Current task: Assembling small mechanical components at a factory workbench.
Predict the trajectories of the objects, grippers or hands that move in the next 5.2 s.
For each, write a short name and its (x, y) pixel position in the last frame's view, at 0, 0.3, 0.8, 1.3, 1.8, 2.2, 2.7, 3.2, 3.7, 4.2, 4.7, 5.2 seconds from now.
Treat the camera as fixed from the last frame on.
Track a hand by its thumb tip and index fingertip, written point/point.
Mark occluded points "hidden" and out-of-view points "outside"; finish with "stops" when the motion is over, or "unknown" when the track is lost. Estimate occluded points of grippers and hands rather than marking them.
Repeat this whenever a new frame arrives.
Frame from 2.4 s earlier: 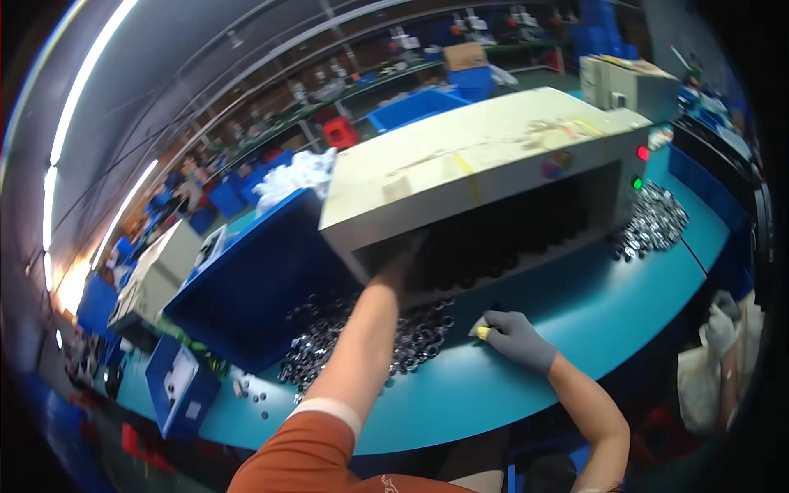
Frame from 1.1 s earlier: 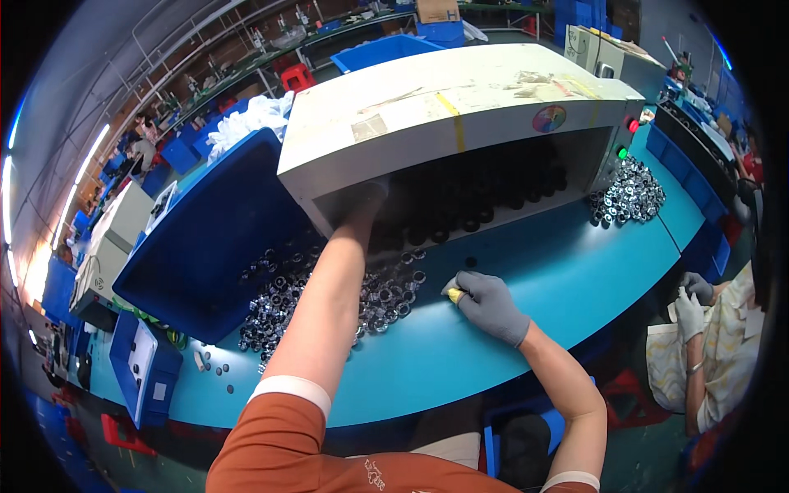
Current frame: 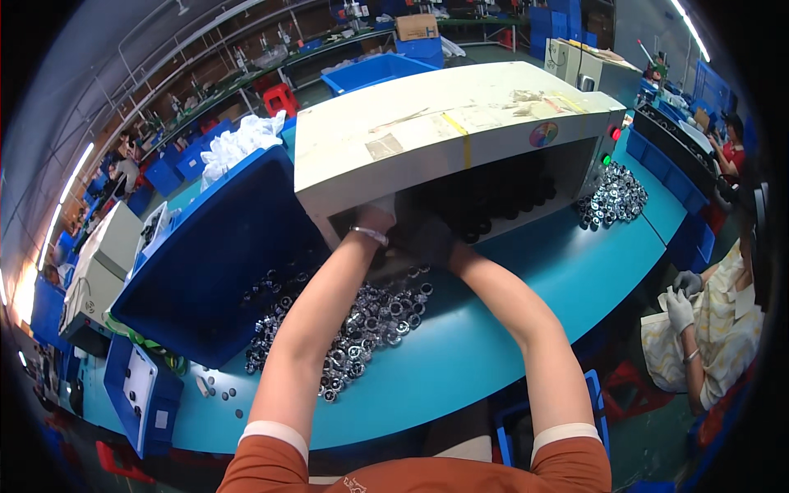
handful of black rubber tires: hidden (400, 224) (400, 288) (406, 340) (402, 353) (409, 360) (419, 357) (410, 368) (401, 379) (392, 391) (385, 404) (393, 416)
black rubber tire: hidden hidden hidden hidden hidden hidden (454, 279) (444, 324) stops
chrome wheel hub: hidden hidden hidden hidden hidden hidden hidden hidden hidden hidden (418, 325) (409, 388)
left hand: (384, 164)/(386, 158) (390, 193)/(396, 195) (377, 258)/(404, 258) (394, 310)/(431, 301) (389, 326)/(413, 322) (398, 338)/(415, 333) (420, 365)/(417, 347) (411, 371)/(399, 346) (393, 359)/(397, 359) (388, 371)/(397, 351) (378, 371)/(397, 365) (389, 383)/(401, 374)
right hand: (391, 249)/(379, 223) (379, 235)/(372, 210) (417, 233)/(406, 228) (430, 320)/(419, 309) (442, 295)/(436, 291) (435, 244)/(436, 229) (461, 269)/(464, 265) (440, 248)/(442, 237) (458, 305)/(455, 298) (427, 269)/(441, 262) (424, 323)/(411, 323) (420, 387)/(397, 377)

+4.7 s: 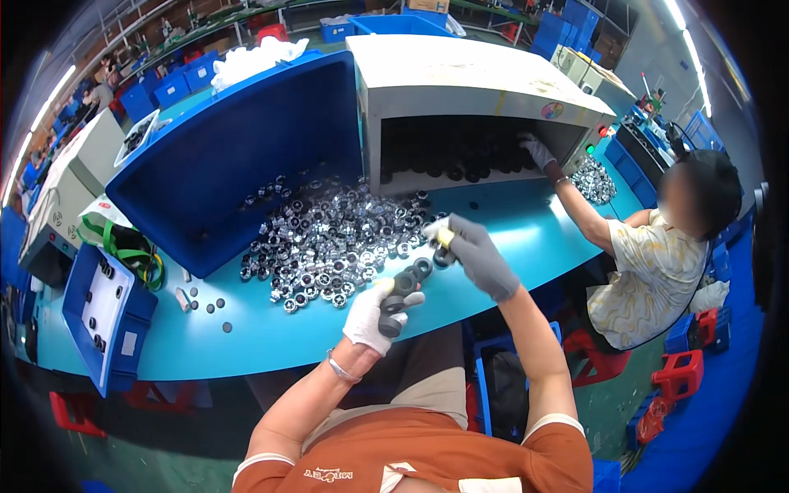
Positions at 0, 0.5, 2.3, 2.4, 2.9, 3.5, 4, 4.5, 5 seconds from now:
black rubber tire: hidden (405, 300) (431, 296) (435, 300) (450, 306) (448, 311) (445, 328) (411, 353) (403, 361)
chrome wheel hub: (434, 237) (423, 293) hidden hidden hidden (447, 315) (446, 336) hidden hidden
left hand: (390, 279)/(405, 277) (397, 293)/(407, 287) (419, 306)/(424, 293) (425, 307)/(429, 295) (437, 310)/(441, 303) (436, 316)/(442, 309) (442, 339)/(439, 312) (410, 358)/(412, 343) (397, 361)/(407, 356)
right hand: (441, 234)/(427, 235) (433, 294)/(414, 281) (445, 306)/(446, 293) (450, 305)/(452, 294) (463, 312)/(463, 297) (460, 316)/(458, 303) (458, 334)/(445, 322) (421, 355)/(414, 350) (408, 364)/(405, 351)

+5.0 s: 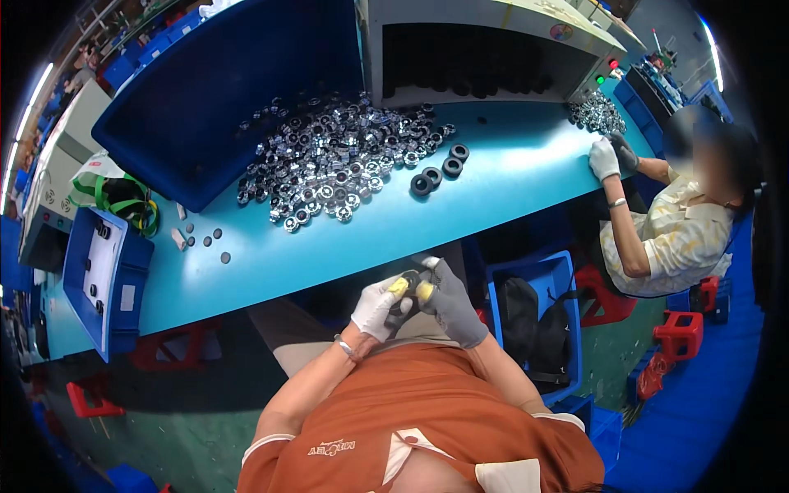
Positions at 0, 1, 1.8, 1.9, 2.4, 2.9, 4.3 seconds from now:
black rubber tire: (422, 185) (422, 185) (422, 185) (422, 185) (422, 185) (419, 187) (422, 223)
black rubber tire: (412, 282) (404, 310) (393, 313) (392, 312) hidden hidden hidden
chrome wheel hub: hidden hidden hidden hidden hidden (444, 243) (433, 223)
left hand: (406, 283)/(416, 278) (395, 305)/(401, 302) (395, 313)/(396, 317) (388, 313)/(392, 316) (382, 314)/(389, 308) (422, 204)/(417, 174) (419, 224)/(420, 209)
right hand: (418, 285)/(414, 271) (411, 319)/(400, 293) (396, 321)/(384, 295) (393, 321)/(383, 294) (421, 300)/(405, 285) (443, 254)/(442, 232) (435, 234)/(427, 204)

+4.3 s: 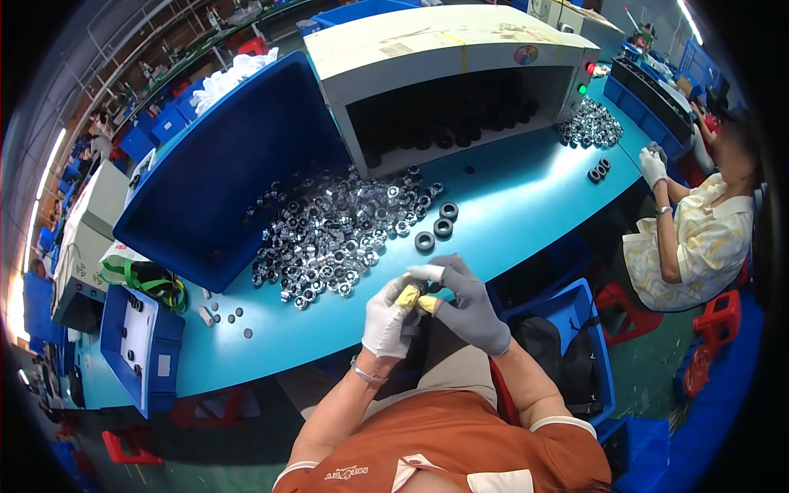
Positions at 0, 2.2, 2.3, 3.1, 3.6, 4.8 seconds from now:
black rubber tire: (415, 292) (419, 285) (420, 284) (413, 316) (406, 338) (413, 352)
chrome wheel hub: (425, 291) hidden hidden hidden hidden (416, 353)
left hand: (417, 290)/(419, 275) (415, 296)/(415, 288) (415, 295)/(416, 286) (414, 326)/(411, 316) (410, 336)/(400, 331) (412, 357)/(410, 349)
right hand: (430, 300)/(417, 275) (437, 293)/(427, 276) (438, 292)/(428, 276) (430, 320)/(414, 303) (419, 334)/(415, 326) (418, 342)/(408, 344)

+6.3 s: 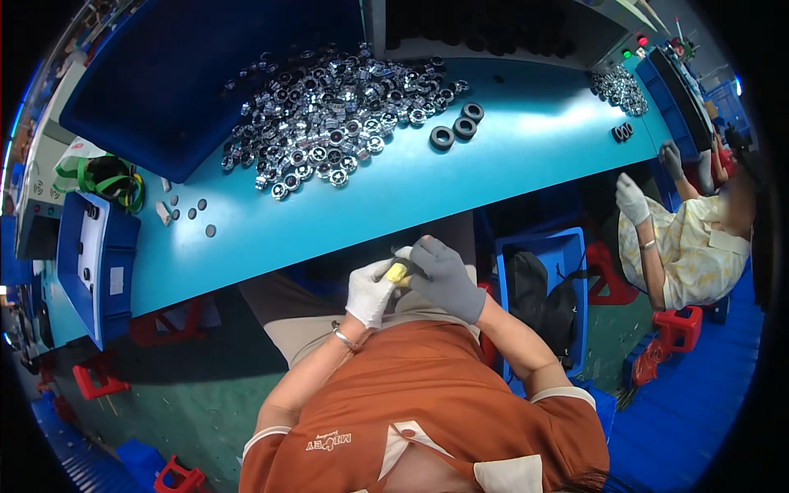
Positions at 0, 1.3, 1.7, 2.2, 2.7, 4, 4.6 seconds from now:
black rubber tire: (441, 138) (441, 138) (441, 138) (423, 176) (375, 215) (390, 204) (404, 200)
left hand: (400, 270)/(404, 259) (384, 267)/(394, 278) (400, 328)/(400, 317) (393, 257)/(395, 235) (362, 221)/(371, 208) (399, 207)/(399, 197) (410, 201)/(404, 197)
right hand: (413, 277)/(404, 253) (415, 269)/(401, 262) (440, 235)/(430, 217) (438, 177)/(434, 179) (406, 173)/(394, 165) (424, 210)/(399, 179) (420, 212)/(410, 180)

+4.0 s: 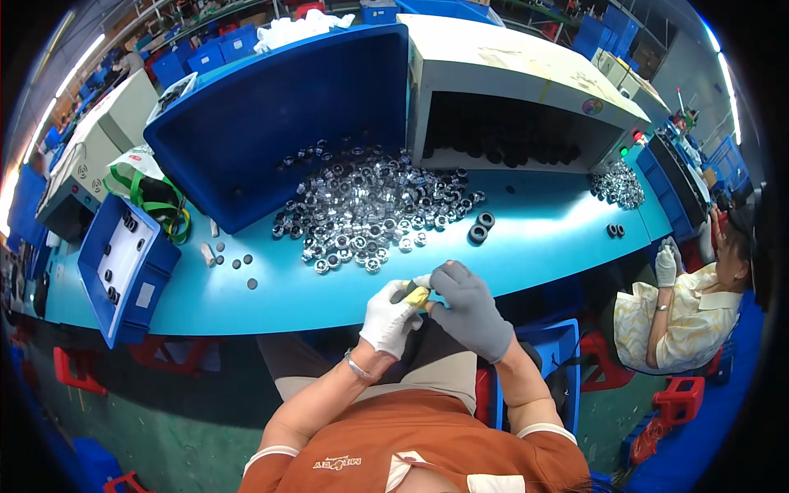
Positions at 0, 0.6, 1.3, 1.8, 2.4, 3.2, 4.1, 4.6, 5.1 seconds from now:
black rubber tire: (413, 291) (426, 288) (449, 278) (453, 281) (451, 281) (454, 280) (454, 297) (448, 310) (446, 327)
chrome wheel hub: hidden (428, 299) hidden hidden hidden (453, 281) (448, 301) (445, 313) (444, 330)
left hand: (418, 295)/(419, 286) (430, 290)/(426, 286) (444, 282)/(444, 262) (441, 286)/(444, 279) (440, 287)/(446, 279) (443, 295)/(444, 294) (443, 296)/(447, 289) (438, 304)/(442, 308) (434, 329)/(437, 320)
right hand: (440, 299)/(423, 272) (436, 299)/(432, 274) (467, 287)/(460, 267) (467, 286)/(464, 274) (465, 287)/(464, 280) (467, 270)/(461, 273) (465, 306)/(451, 282) (464, 310)/(444, 292) (454, 334)/(443, 316)

